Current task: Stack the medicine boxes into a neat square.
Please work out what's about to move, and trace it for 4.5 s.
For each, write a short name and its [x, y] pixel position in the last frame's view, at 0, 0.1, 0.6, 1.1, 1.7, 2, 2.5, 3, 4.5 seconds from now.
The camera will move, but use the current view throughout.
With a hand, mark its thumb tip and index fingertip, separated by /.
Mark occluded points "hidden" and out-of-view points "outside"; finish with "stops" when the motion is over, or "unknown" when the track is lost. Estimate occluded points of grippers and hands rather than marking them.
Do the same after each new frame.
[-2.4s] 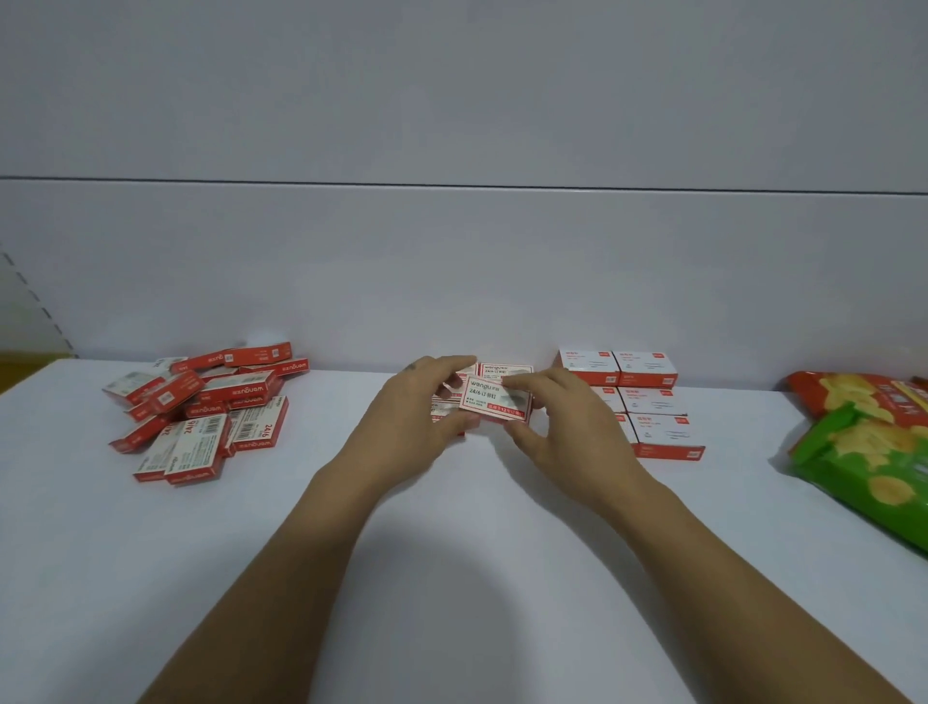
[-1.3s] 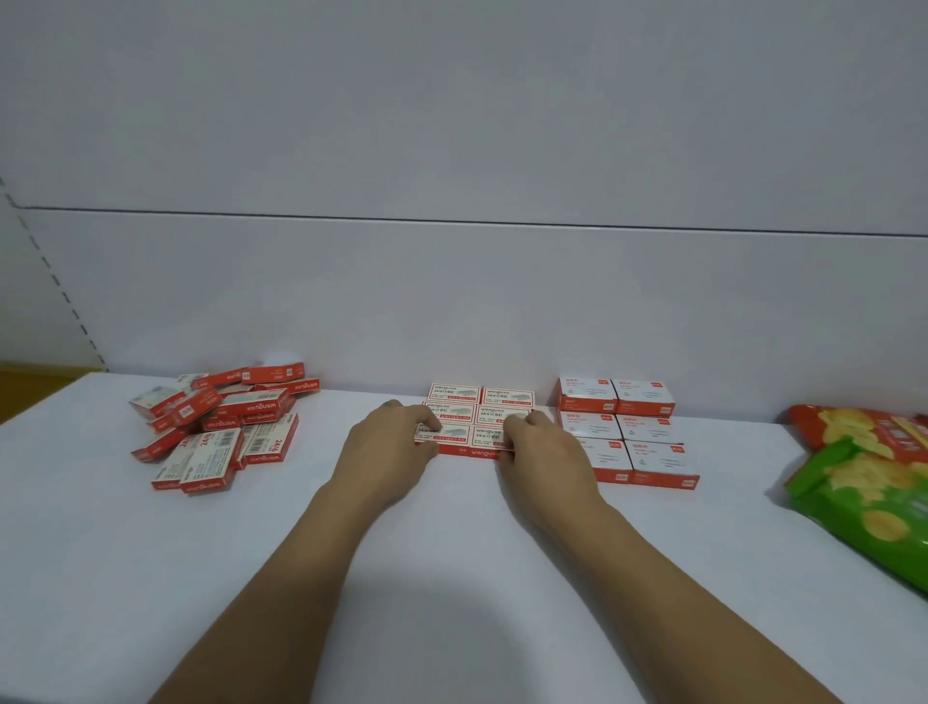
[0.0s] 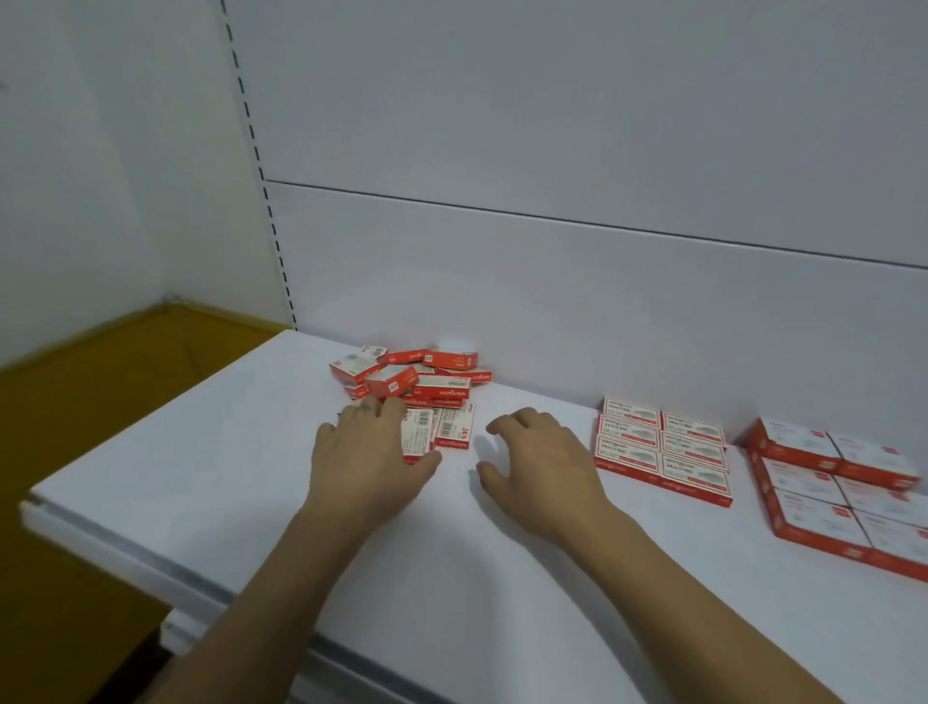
red and white printed flat box: [415, 433] [413, 432] [442, 424] [589, 422] [583, 426] [584, 423] [590, 430] [584, 419] [585, 426]
left hand: [442, 441]/[403, 398] [444, 442]/[394, 404] [452, 433]/[430, 394] [575, 439]/[589, 402] [577, 451]/[569, 411] [580, 447]/[571, 410] [591, 466]/[587, 421] [583, 441]/[570, 401] [588, 456]/[593, 406]
right hand: [476, 452]/[485, 415] [461, 453]/[472, 418] [486, 452]/[491, 421] [610, 432]/[611, 418] [603, 435]/[610, 423] [608, 431]/[613, 420] [562, 440]/[589, 418] [620, 425]/[598, 417] [609, 431]/[610, 415]

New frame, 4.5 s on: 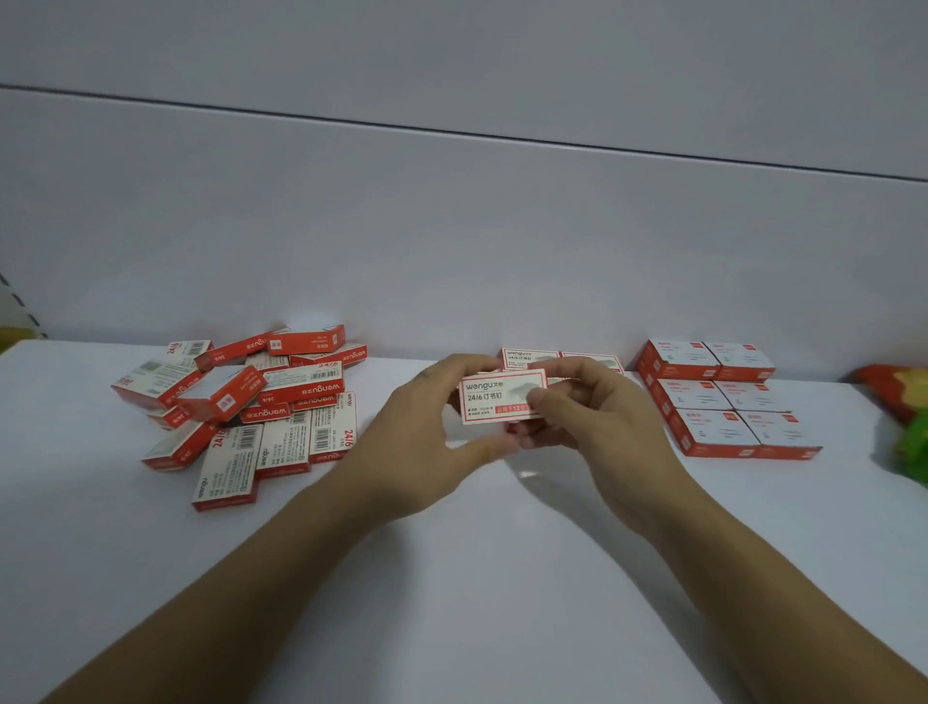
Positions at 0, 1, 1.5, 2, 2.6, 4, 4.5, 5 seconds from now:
red and white printed flat box: [503, 396] [520, 396] [521, 370] [516, 357] [525, 353] stops
red and white printed flat box: [302, 380] [302, 380] [302, 380] [302, 380] [302, 380] hidden [312, 378] [333, 383]
left hand: [514, 433]/[510, 371] [507, 415]/[493, 345] [494, 415]/[485, 367] [486, 418]/[481, 372] [489, 417]/[480, 375] [397, 377]/[386, 327] [304, 374]/[305, 348] [341, 390]/[341, 333]
right hand: [531, 395]/[527, 376] [537, 415]/[529, 386] [541, 392]/[532, 383] [525, 384]/[516, 361] [542, 385]/[546, 378] [438, 398]/[436, 337] [446, 424]/[446, 363] [446, 423]/[447, 360]

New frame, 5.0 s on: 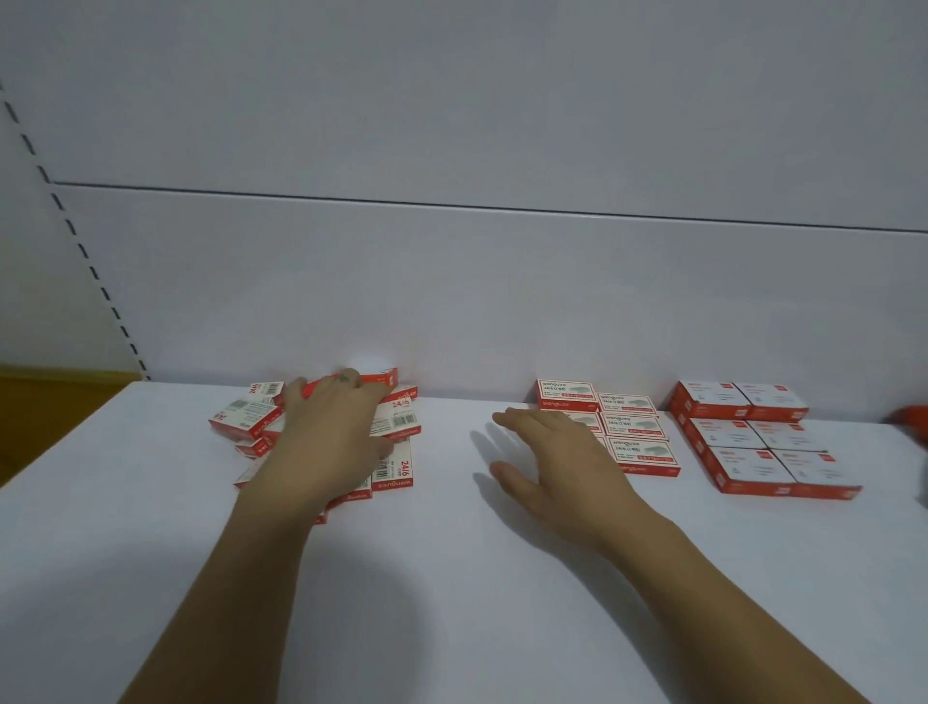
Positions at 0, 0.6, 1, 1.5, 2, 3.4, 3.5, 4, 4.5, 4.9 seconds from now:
red and white printed flat box: [392, 420] [496, 416] [502, 411] [520, 423] [506, 416] [509, 408] [511, 406] [523, 407] [642, 385] [626, 392]
left hand: [398, 426]/[397, 376] [498, 438]/[489, 378] [492, 437]/[484, 392] [510, 455]/[507, 406] [514, 442]/[498, 400] [512, 443]/[502, 381] [508, 439]/[502, 384] [511, 434]/[500, 365] [559, 426]/[539, 383] [577, 430]/[561, 386]
right hand: [492, 456]/[492, 400] [524, 418]/[519, 402] [530, 413]/[529, 392] [481, 435]/[509, 420] [531, 412]/[506, 414] [532, 410]/[519, 418] [535, 408]/[517, 416] [547, 398]/[547, 368] [661, 385]/[665, 372] [659, 387]/[656, 387]

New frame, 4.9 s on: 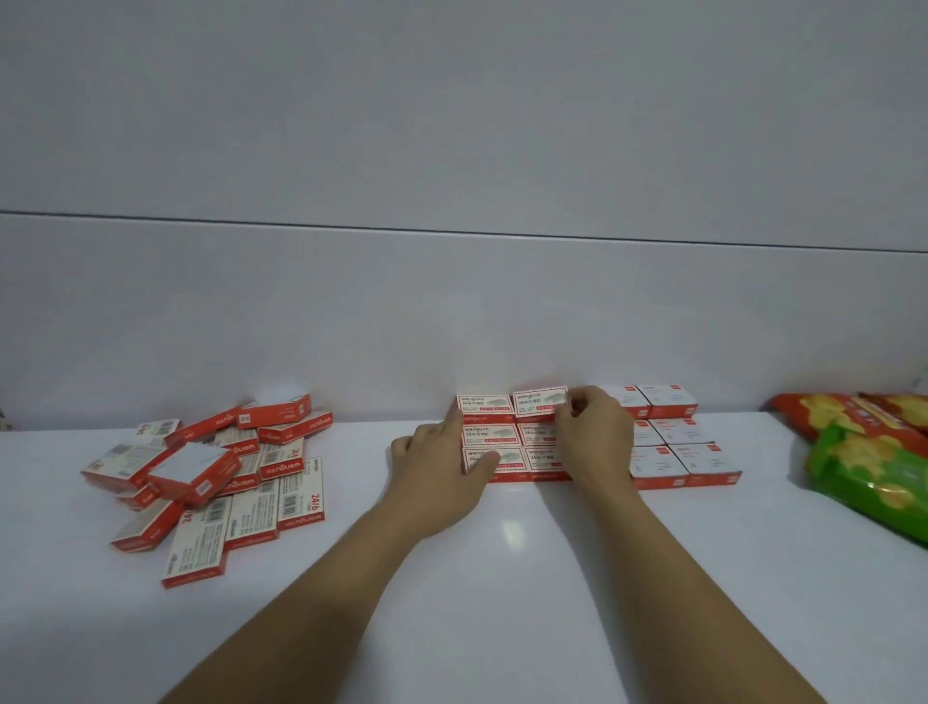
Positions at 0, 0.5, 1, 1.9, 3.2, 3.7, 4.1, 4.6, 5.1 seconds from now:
thicker white box with red sides: [193, 472] [193, 472] [193, 472] hidden [396, 461] [415, 447] [405, 443] [412, 444] [402, 431]
left hand: [493, 444]/[477, 401] [495, 444]/[472, 394] [496, 451]/[472, 398] [274, 490]/[253, 423] [417, 487]/[409, 425] [409, 469]/[401, 428] [398, 459]/[388, 441] [417, 476]/[404, 416] [399, 433]/[401, 386]
right hand: [568, 396]/[567, 395] [555, 414]/[552, 401] [550, 421]/[546, 406] [375, 483]/[379, 412] [403, 466]/[398, 454] [436, 456]/[439, 433] [420, 461]/[422, 426] [438, 449]/[430, 408] [431, 428]/[436, 424]

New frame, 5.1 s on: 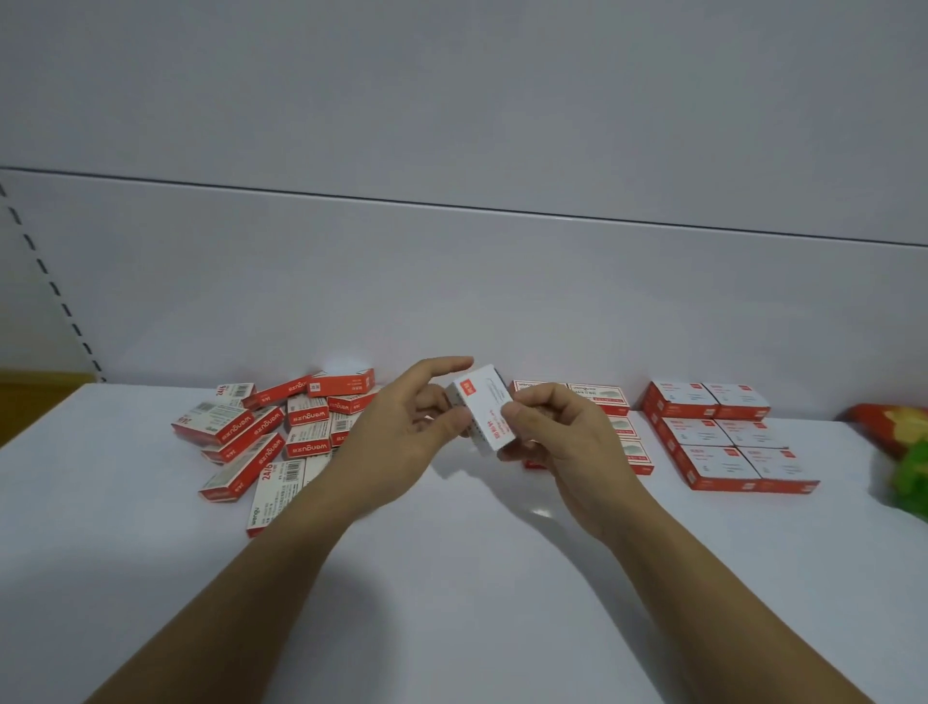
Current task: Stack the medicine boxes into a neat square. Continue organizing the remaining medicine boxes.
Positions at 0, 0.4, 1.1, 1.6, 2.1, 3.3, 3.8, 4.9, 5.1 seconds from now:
thicker white box with red sides: [484, 408] [500, 405] [510, 404] [648, 410] [724, 421] [740, 421] stops
red and white printed flat box: [369, 464] [369, 464] [369, 464] [369, 464] [369, 464] [369, 464] hidden [393, 475] [439, 469]
left hand: [473, 410]/[475, 364] [508, 452]/[496, 386] [491, 432]/[483, 367] [609, 439]/[601, 382] [668, 442]/[655, 409] [619, 425]/[602, 387] [432, 427]/[408, 386] [395, 499]/[363, 426] [457, 505]/[413, 400]
right hand: [503, 408]/[507, 404] [508, 407]/[501, 373] [518, 426]/[514, 357] [635, 431]/[621, 389] [722, 436]/[709, 412] [666, 425]/[665, 374] [469, 445]/[460, 382] [397, 513]/[397, 454] [455, 519]/[440, 440]

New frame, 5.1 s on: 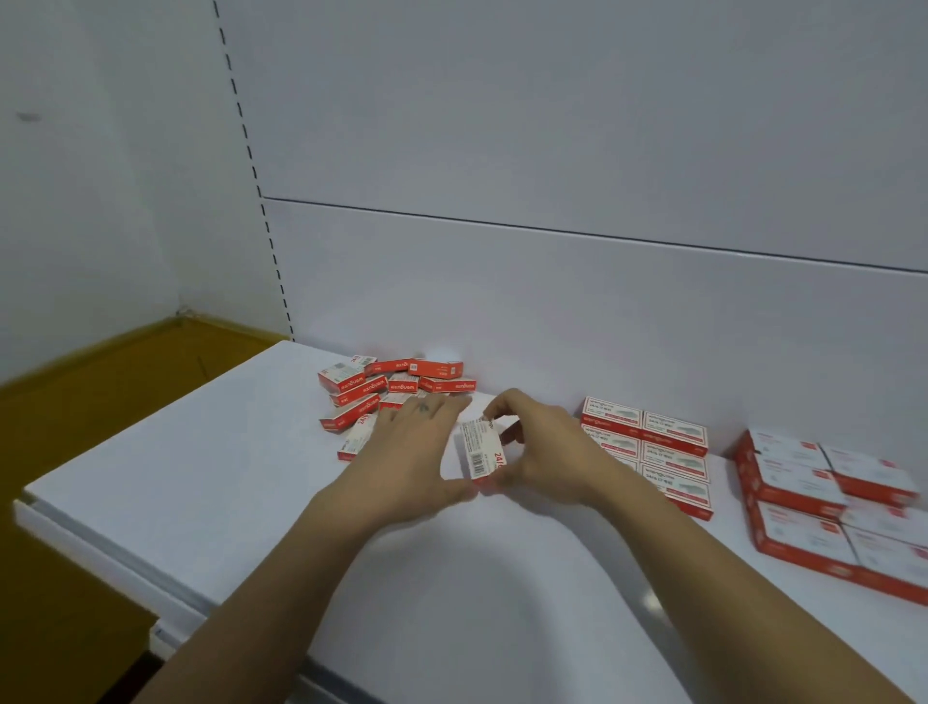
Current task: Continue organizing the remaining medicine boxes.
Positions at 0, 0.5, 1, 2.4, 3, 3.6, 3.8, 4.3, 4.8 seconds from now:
red and white printed flat box: [481, 449] [666, 413] [701, 470] [709, 484] [709, 476] [697, 495] [715, 484] [706, 476] [653, 426]
left hand: [485, 480]/[471, 385] [683, 454]/[658, 364] [691, 501]/[695, 445] [715, 521]/[706, 462] [713, 501]/[717, 430] [705, 478]/[728, 463] [713, 519]/[717, 447] [698, 503]/[704, 446] [634, 442]/[646, 394]
right hand: [480, 490]/[484, 422] [670, 435]/[671, 412] [743, 487]/[752, 458] [754, 496]/[731, 471] [740, 487]/[741, 480] [734, 494]/[724, 486] [750, 494]/[739, 485] [723, 510]/[741, 449] [671, 456]/[676, 421]

